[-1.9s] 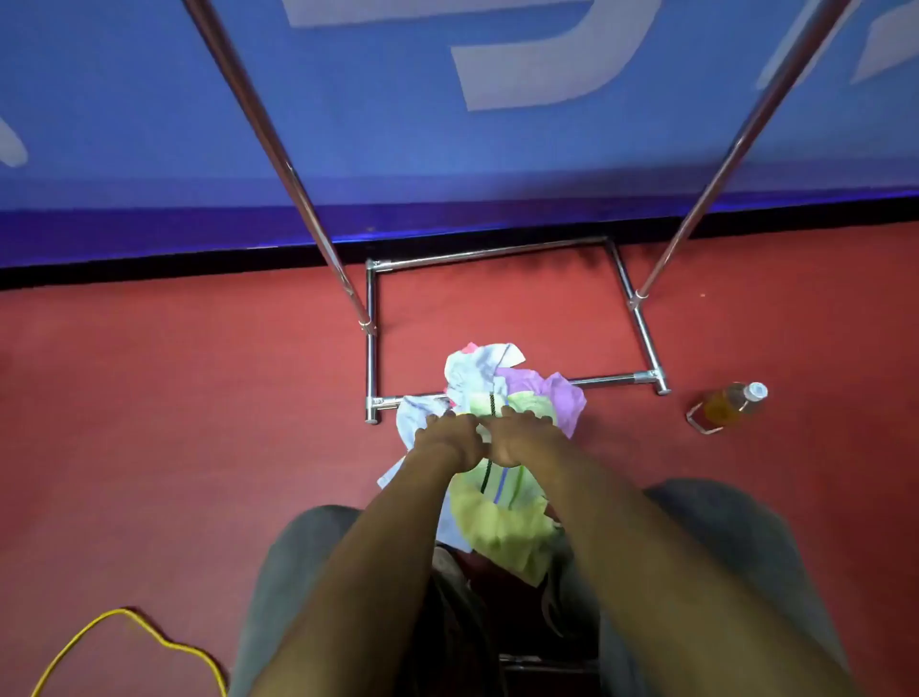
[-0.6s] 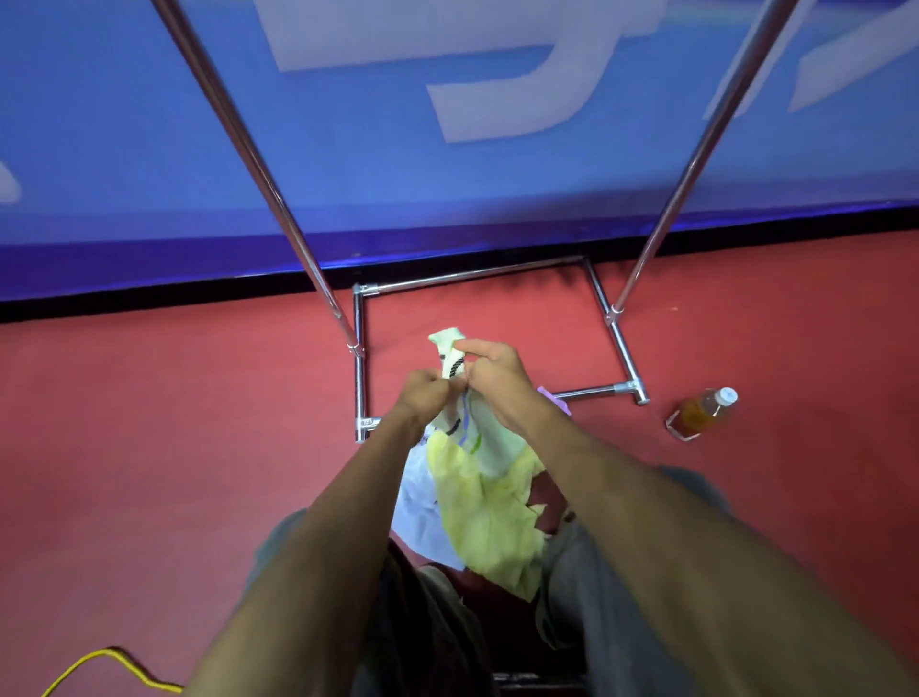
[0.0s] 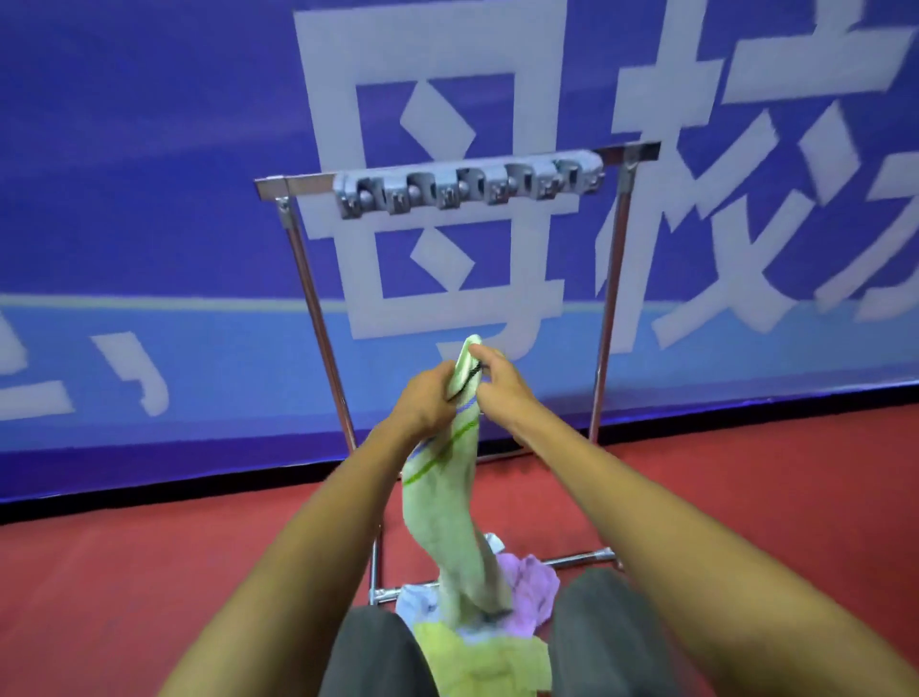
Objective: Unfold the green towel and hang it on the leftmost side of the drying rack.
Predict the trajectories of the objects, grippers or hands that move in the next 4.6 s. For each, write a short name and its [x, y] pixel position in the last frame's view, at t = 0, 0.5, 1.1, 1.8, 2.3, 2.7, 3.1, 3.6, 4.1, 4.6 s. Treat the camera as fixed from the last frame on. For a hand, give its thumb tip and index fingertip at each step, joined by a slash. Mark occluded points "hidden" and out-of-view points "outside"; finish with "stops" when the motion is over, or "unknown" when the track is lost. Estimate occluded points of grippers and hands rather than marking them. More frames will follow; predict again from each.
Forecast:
light green towel: [447, 496] [430, 447] [497, 424] [464, 417] [505, 455] [448, 369] [476, 441] [479, 419] [491, 436] [493, 457]
left hand: [456, 404]/[454, 390] [435, 266]/[443, 266] [505, 266]/[501, 311] [451, 299]/[455, 339] [478, 313]/[467, 316] [423, 283]/[410, 276] [408, 264]/[392, 286] [330, 282]/[324, 291] [358, 329]/[385, 324] [339, 311]/[350, 291]
right hand: [482, 394]/[470, 355] [489, 298]/[469, 204] [472, 240]/[453, 266] [475, 317]/[460, 346] [524, 235]/[474, 309] [479, 296]/[474, 304] [564, 263]/[554, 269] [543, 290]/[563, 269] [572, 327]/[560, 307] [555, 287]/[567, 297]

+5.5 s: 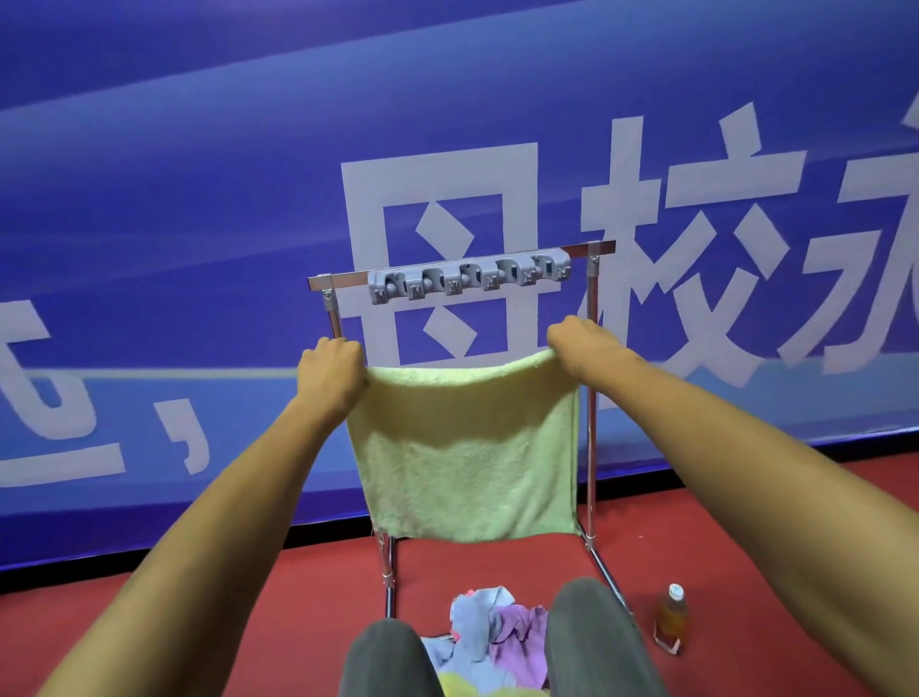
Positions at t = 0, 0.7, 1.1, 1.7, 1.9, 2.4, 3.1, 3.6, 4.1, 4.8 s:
light green towel: [468, 450] [468, 402] [469, 485] [482, 427] [492, 455] [483, 415] [476, 440] [461, 398] [424, 358] [371, 308]
left hand: [345, 374]/[345, 377] [370, 358]/[366, 362] [428, 400]/[409, 397] [398, 390]/[378, 397] [404, 398]/[398, 409] [407, 381]/[413, 383] [393, 408]/[373, 413] [360, 366]/[365, 375] [366, 348]/[387, 319] [308, 320]/[327, 299]
right hand: [580, 349]/[569, 350] [566, 331]/[549, 341] [554, 419]/[555, 389] [543, 385]/[543, 385] [542, 371]/[553, 384] [557, 414]/[557, 398] [564, 418]/[572, 401] [542, 342]/[543, 347] [470, 338]/[485, 311] [432, 307]/[393, 275]

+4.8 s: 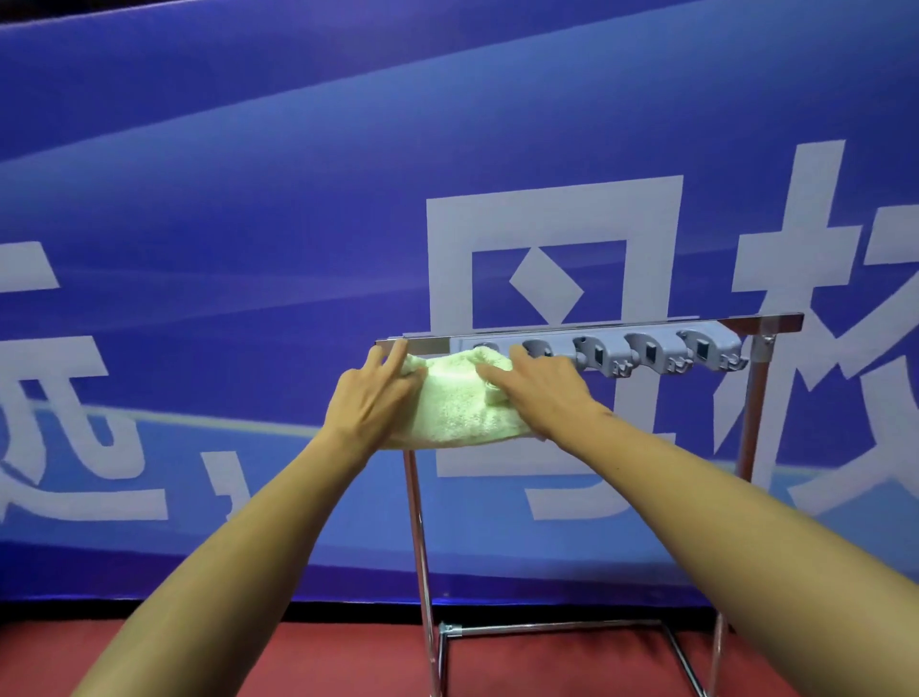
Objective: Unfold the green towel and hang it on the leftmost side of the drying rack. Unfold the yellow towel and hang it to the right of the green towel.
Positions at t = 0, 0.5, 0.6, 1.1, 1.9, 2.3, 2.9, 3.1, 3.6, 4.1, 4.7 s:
light green towel: [454, 401] [454, 411] [455, 414] [462, 423] [468, 448] [464, 446] [475, 440] stops
left hand: [369, 412]/[397, 384] [407, 407]/[443, 382] [398, 408]/[436, 384] [417, 424]/[446, 405] [467, 436]/[471, 430] [441, 427]/[415, 403] [463, 438]/[445, 409] [491, 477]/[474, 441] [578, 594]/[560, 555] [587, 685]/[578, 644] outside
right hand: [540, 408]/[488, 358] [518, 399]/[489, 377] [511, 406]/[486, 389] [481, 398]/[485, 407] [465, 415]/[464, 429] [466, 416]/[474, 416] [487, 449]/[535, 414] [501, 491]/[548, 446] [555, 620]/[578, 544] outside/[574, 645] outside

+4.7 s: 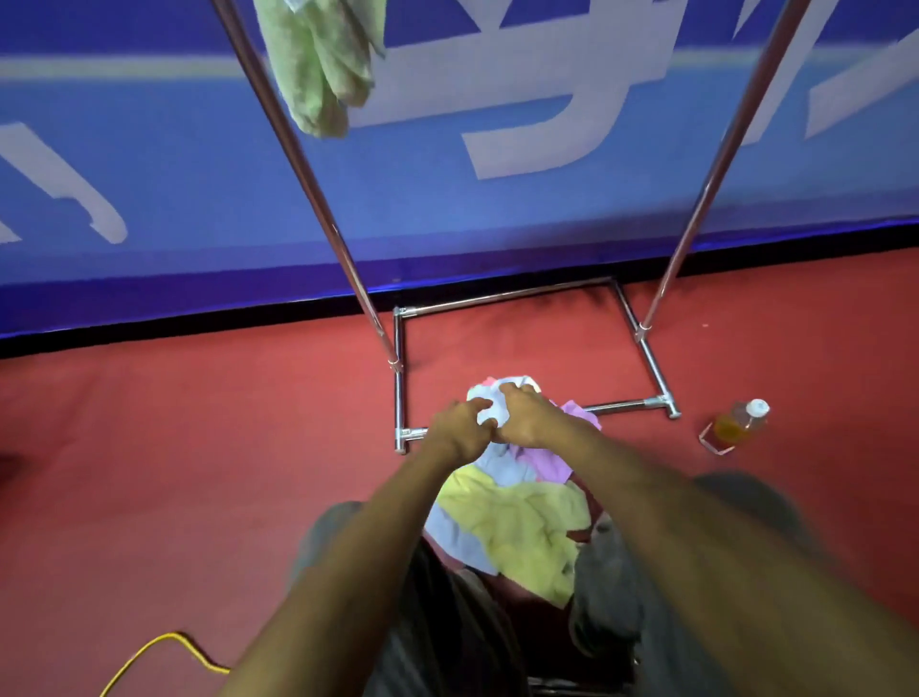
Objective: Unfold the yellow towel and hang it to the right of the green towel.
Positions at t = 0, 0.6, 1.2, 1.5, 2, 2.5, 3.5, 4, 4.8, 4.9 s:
yellow towel: [523, 526] [513, 498] [510, 497] [519, 531] [521, 486] [557, 374] hidden [890, 617] [420, 378] [432, 329]
left hand: [492, 425]/[488, 407] [493, 512]/[497, 496] [499, 523]/[507, 501] [490, 505]/[490, 488] [486, 372]/[484, 373] [564, 118]/[516, 189] unknown
right hand: [486, 434]/[504, 399] [511, 534]/[499, 520] [501, 537]/[504, 522] [507, 491]/[506, 476] [517, 383]/[521, 373] [617, 98]/[618, 106] [731, 14]/[613, 188] unknown

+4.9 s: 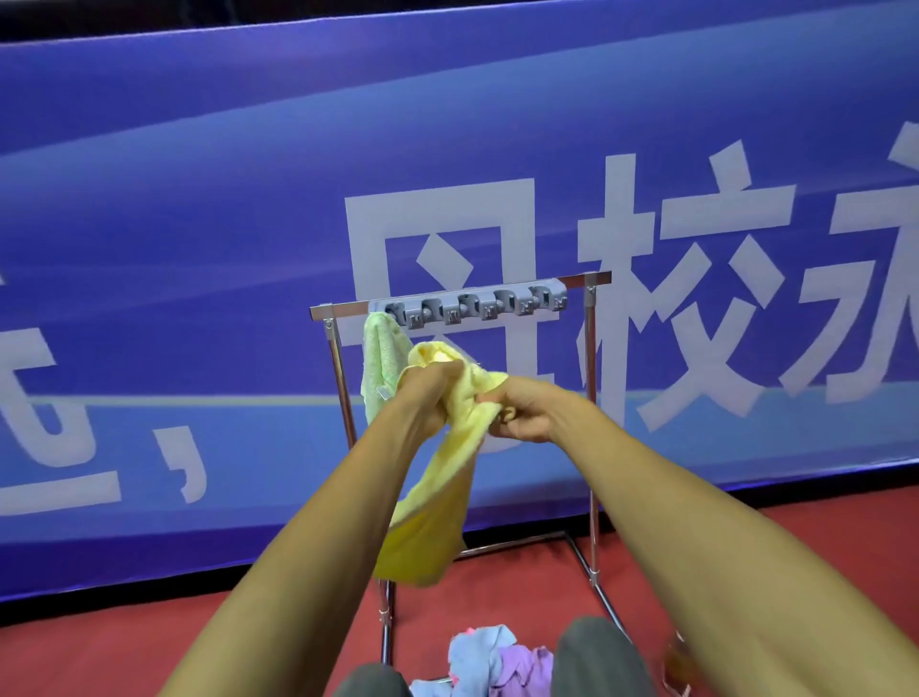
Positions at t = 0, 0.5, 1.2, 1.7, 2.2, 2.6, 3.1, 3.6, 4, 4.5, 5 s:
yellow towel: [438, 474] [501, 481] [453, 502] [471, 523] [469, 500] [495, 501] [481, 463] [486, 497] [494, 470] [473, 455] [472, 514]
left hand: [463, 371]/[457, 377] [443, 395]/[418, 401] [407, 409]/[418, 405] [402, 442]/[399, 436] [396, 403]/[388, 433] [390, 445]/[400, 451] [385, 391]/[383, 400] [384, 382]/[366, 400] [409, 423]/[397, 413] [367, 396]/[375, 395] [375, 426]/[384, 434]
right hand: [477, 412]/[474, 403] [494, 350]/[499, 376] [516, 395]/[508, 384] [558, 441]/[545, 430] [543, 382]/[548, 385] [545, 418]/[545, 405] [538, 367]/[571, 389] [549, 427]/[579, 407] [596, 378]/[596, 376] [560, 388]/[569, 389] [568, 482]/[571, 472]

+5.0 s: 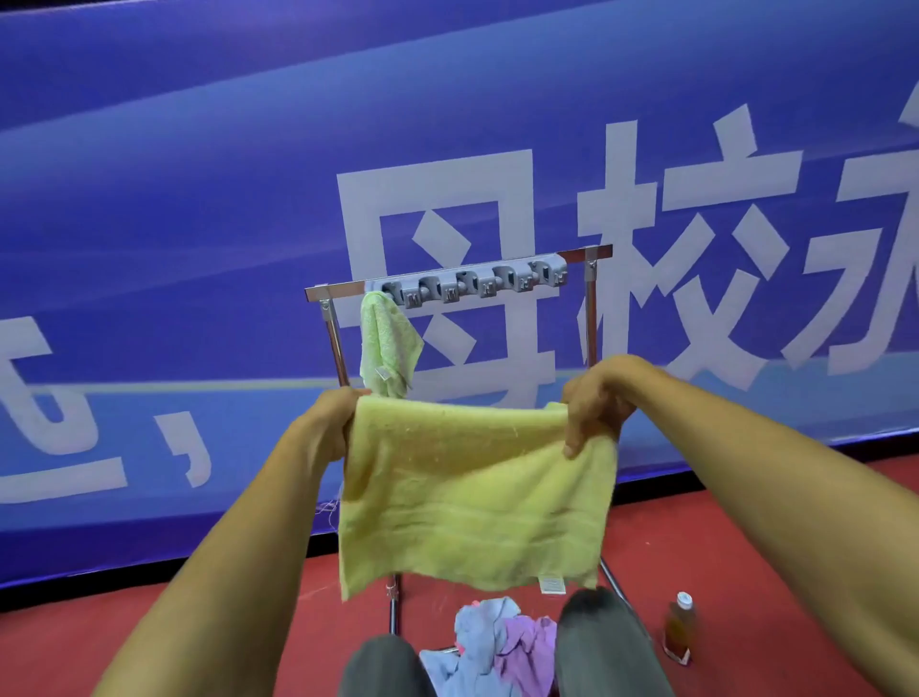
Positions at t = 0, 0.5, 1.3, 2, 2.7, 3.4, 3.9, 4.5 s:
yellow towel: [474, 492] [482, 455] [496, 441] [493, 462] [490, 435] [499, 407] [448, 359] [407, 329]
left hand: [374, 407]/[384, 414] [448, 420]/[425, 382] [414, 375]/[416, 387] [422, 407]/[422, 406] [406, 417]/[408, 400] [392, 367]/[372, 376] [363, 328]/[367, 338] [363, 315]/[384, 303]
right hand: [571, 458]/[573, 448] [530, 368]/[529, 359] [542, 360]/[544, 373] [575, 380]/[553, 372] [572, 360]/[569, 356] [530, 365]/[575, 373] [523, 319]/[517, 315] [431, 318]/[429, 288]

